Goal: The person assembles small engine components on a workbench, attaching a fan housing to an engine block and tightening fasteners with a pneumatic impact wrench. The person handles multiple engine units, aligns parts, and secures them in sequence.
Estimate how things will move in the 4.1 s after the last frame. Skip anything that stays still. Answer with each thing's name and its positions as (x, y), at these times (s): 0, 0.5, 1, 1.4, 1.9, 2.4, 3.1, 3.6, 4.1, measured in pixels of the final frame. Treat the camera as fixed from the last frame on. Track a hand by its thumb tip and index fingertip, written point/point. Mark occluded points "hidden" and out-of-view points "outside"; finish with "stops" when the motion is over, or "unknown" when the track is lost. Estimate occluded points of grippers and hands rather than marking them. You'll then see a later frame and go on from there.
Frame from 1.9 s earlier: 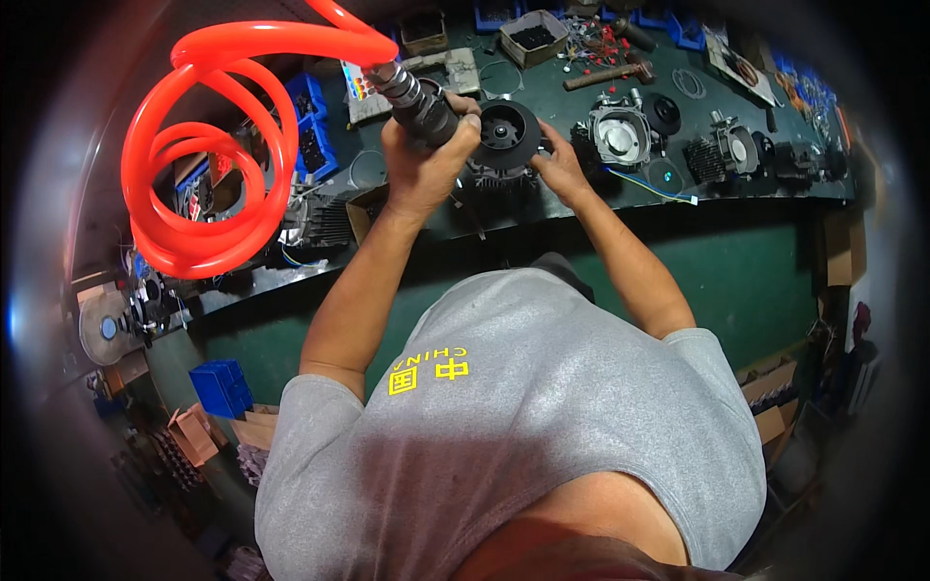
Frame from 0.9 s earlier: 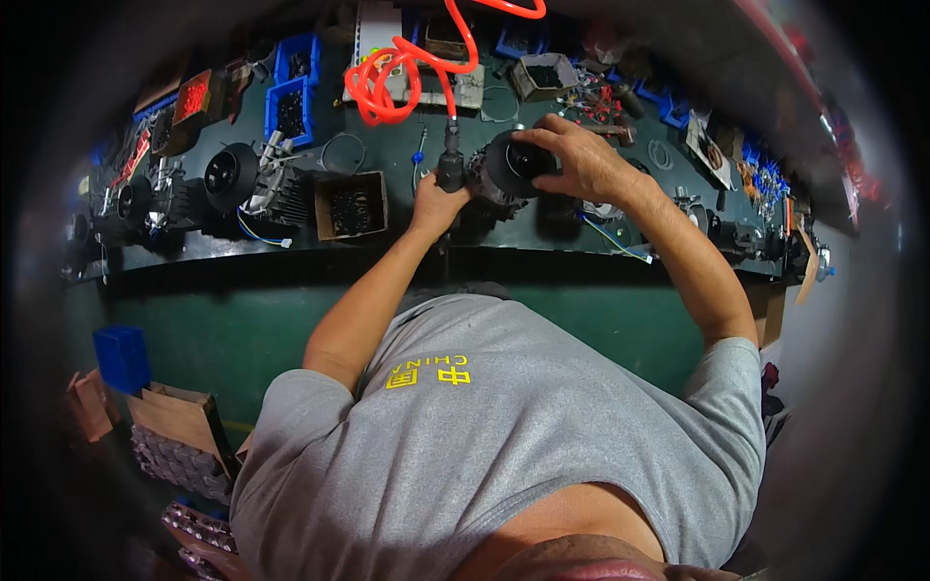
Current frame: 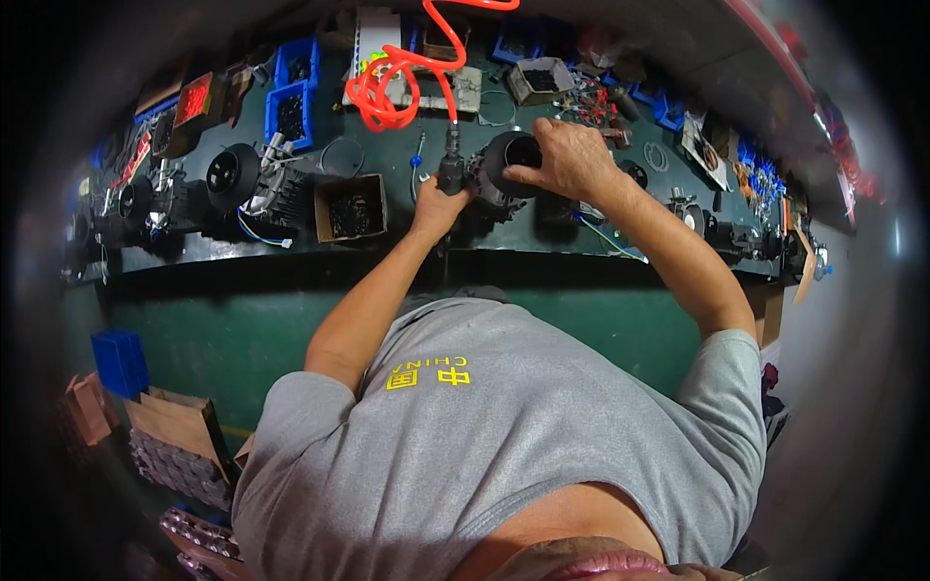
black pneumatic wrench with red coiled hose: (450, 174) (449, 172) (416, 163) (412, 167) (415, 174) (384, 157) (382, 142) (399, 143) (469, 133)
left hand: (474, 188)/(466, 181) (472, 190)/(464, 181) (439, 156)/(439, 151) (391, 163)/(380, 161) (380, 162)/(396, 179) (425, 151)/(412, 129) (417, 125)/(404, 108) (436, 130)/(423, 112) (512, 157)/(506, 128)
right hand: (517, 174)/(547, 140) (530, 179)/(525, 135) (438, 215)/(458, 164) (415, 215)/(423, 199) (418, 217)/(428, 193) (479, 233)/(500, 217) (486, 201)/(534, 174) stops

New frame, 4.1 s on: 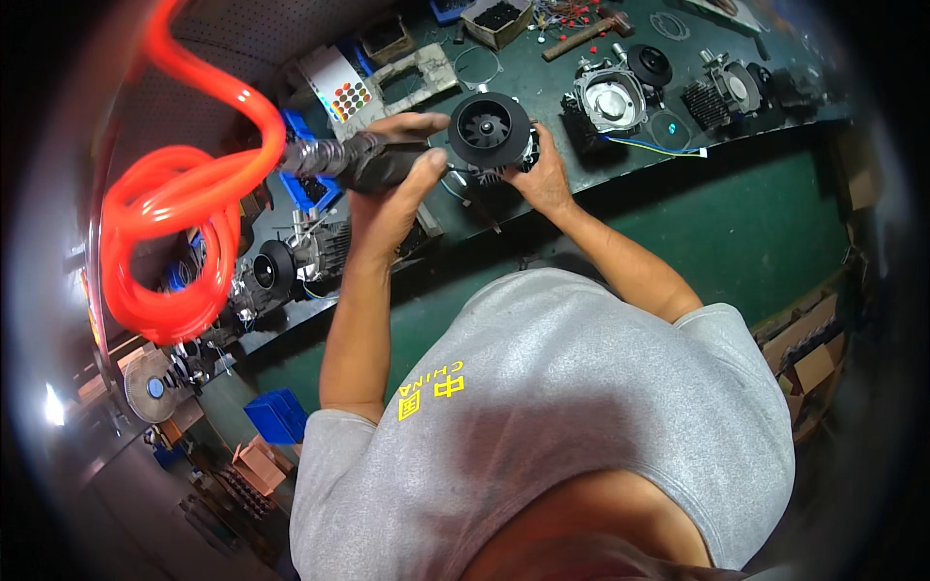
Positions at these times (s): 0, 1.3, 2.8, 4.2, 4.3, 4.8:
black pneumatic wrench with red coiled hose: (381, 161) (321, 134) (451, 38) (388, 82) (389, 94) (423, 122)
metal housing with black fan wheel: (490, 132) (487, 134) hidden (484, 131) (480, 134) (499, 91)
left hand: (437, 152)/(416, 127) (373, 101)/(347, 85) (505, 44)/(493, 25) (416, 85)/(407, 84) (419, 96)/(411, 97) (438, 120)/(427, 124)

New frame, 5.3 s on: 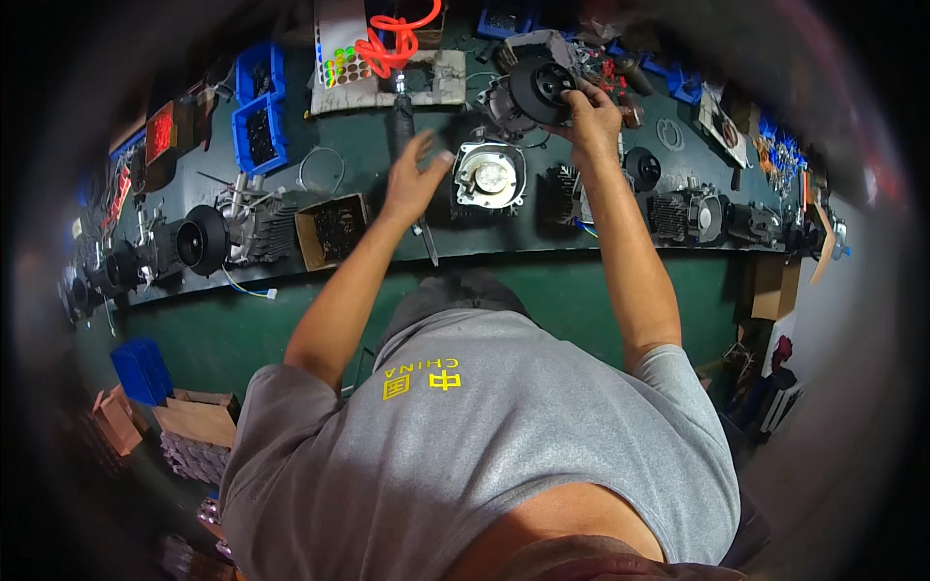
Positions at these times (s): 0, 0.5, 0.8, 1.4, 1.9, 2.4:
metal housing with black fan wheel: (532, 93) (560, 88) (572, 84) (608, 81) (524, 115) (526, 131)
thin gray ring gasket: hidden hidden hidden (487, 92) (438, 182) (472, 183)
left hand: (452, 159)/(429, 130) (471, 179)/(457, 155) (485, 132)/(482, 133) (477, 115)/(473, 120) (424, 216)/(420, 206) (454, 205)/(451, 206)
right hand: (568, 92)/(573, 82) (612, 88)/(608, 71) (626, 85)/(621, 66) (649, 88)/(652, 79) (542, 111)/(550, 103) (545, 138)/(560, 121)

